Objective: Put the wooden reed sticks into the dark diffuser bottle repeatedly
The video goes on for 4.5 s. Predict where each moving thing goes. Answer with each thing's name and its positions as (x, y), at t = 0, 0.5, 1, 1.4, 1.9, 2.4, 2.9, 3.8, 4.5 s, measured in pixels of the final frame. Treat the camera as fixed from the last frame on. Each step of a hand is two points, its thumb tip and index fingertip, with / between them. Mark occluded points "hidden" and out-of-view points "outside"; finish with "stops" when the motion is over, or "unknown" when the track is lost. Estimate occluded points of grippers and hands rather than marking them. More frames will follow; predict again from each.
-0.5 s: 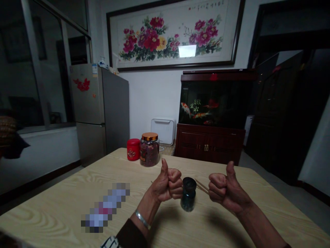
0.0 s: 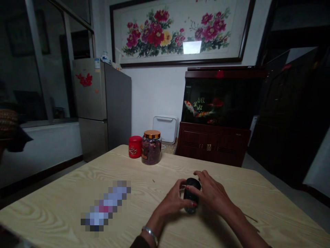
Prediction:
dark glass diffuser bottle: (190, 199) (189, 198) (188, 198) (187, 198) (188, 198) (183, 196) stops
round dark bottle lid: (193, 184) (191, 186) (190, 185) (190, 184) (190, 183) (202, 197) (196, 218) stops
wooden reed stick: hidden hidden hidden hidden hidden hidden hidden (216, 190) (201, 157)
left hand: (193, 206)/(188, 183) (195, 208)/(192, 191) (194, 209)/(191, 192) (194, 210)/(190, 192) (193, 211)/(190, 192) (189, 206)/(186, 188) (189, 205)/(187, 188) stops
right hand: (189, 185)/(193, 178) (192, 196)/(183, 172) (188, 193)/(184, 172) (187, 192)/(186, 175) (195, 192)/(182, 180) (199, 197)/(203, 191) (210, 202)/(210, 198) (218, 192)/(217, 194) (198, 158)/(199, 158)

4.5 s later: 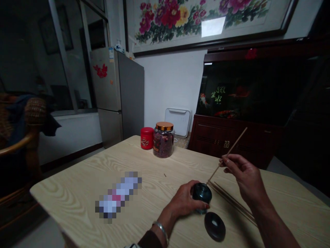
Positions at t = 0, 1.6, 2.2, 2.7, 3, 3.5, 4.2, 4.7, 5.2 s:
wooden reed stick: (227, 156) (209, 164) (209, 164) (209, 164) (209, 164) hidden hidden hidden hidden
wooden reed stick: hidden hidden (242, 164) (226, 163) (212, 163) hidden hidden hidden hidden
right hand: (224, 158)/(224, 158) (234, 200)/(232, 200) (246, 158)/(246, 156) (226, 160)/(225, 159) (210, 167)/(209, 165) (232, 195)/(231, 195) (231, 197)/(231, 199) (232, 200)/(231, 201) unknown

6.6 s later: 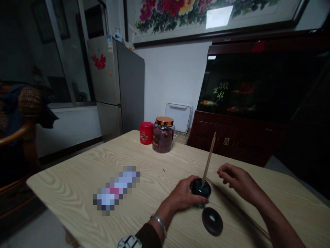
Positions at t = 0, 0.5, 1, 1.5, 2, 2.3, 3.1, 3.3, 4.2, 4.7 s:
wooden reed stick: hidden hidden (232, 193) (256, 156) (223, 160) (215, 161) (220, 157) (214, 158) (217, 159) (217, 159)
right hand: (218, 172)/(219, 176) (230, 197)/(228, 197) (226, 188)/(229, 190) (257, 153)/(263, 150) (223, 158)/(223, 155) (217, 163)/(215, 166) (215, 163)/(216, 165) (210, 166)/(210, 168) unknown

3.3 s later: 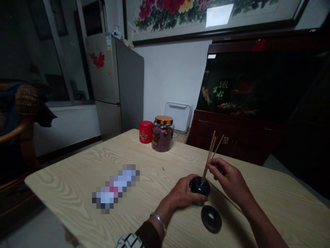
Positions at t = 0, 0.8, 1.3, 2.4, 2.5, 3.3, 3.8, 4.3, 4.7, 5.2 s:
wooden reed stick: hidden hidden (232, 204) (216, 158) (213, 156) hidden hidden hidden hidden hidden
wooden reed stick: hidden hidden hidden (231, 205) (231, 205) (247, 174) (257, 153) (231, 152) (209, 157) hidden
left hand: (208, 203)/(204, 181) (208, 203)/(204, 181) (209, 203)/(205, 181) (208, 202)/(204, 181) (208, 202)/(204, 181) (209, 203)/(204, 181) (208, 202)/(204, 181) (208, 203)/(204, 181) (208, 202)/(203, 181) (205, 206)/(194, 169)

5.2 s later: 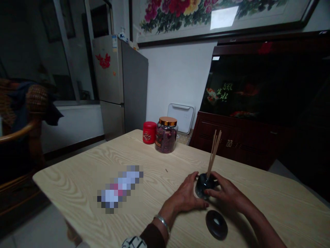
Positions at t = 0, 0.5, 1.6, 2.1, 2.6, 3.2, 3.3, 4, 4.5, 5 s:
dark glass diffuser bottle: (205, 187) (207, 169) (225, 177) (225, 177) (216, 187) (208, 196) (206, 195) (205, 195) (206, 193) (204, 192)
round dark bottle lid: (217, 225) (217, 225) (217, 225) (217, 225) (217, 225) (217, 225) (217, 225) (215, 220) (222, 171) (212, 178)
bunch of wooden reed sticks: (213, 154) (216, 143) (232, 145) (232, 145) (247, 147) (269, 150) (263, 154) (253, 221) stops
left hand: (210, 211)/(199, 172) (201, 191)/(200, 175) (223, 172)/(211, 121) (205, 173)/(201, 156) (196, 185)/(195, 175) (212, 212)/(208, 186) (212, 212)/(208, 185) (212, 211)/(208, 186) (211, 208)/(205, 180) (211, 205)/(207, 181)
right hand: (208, 190)/(205, 177) (210, 172)/(212, 166) outside (255, 174)/(243, 161) unknown

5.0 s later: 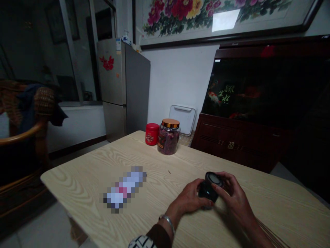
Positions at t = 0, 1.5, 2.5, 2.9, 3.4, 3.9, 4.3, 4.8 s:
round dark bottle lid: (214, 180) (214, 184) (216, 180) (218, 174) (214, 180) (214, 178) stops
right hand: (214, 183)/(217, 174) (224, 184)/(227, 171) (215, 171)/(212, 166) (214, 175)/(211, 167) (210, 185)/(205, 171) (209, 183)/(205, 167) (211, 185)/(208, 164) (207, 180)/(212, 175)

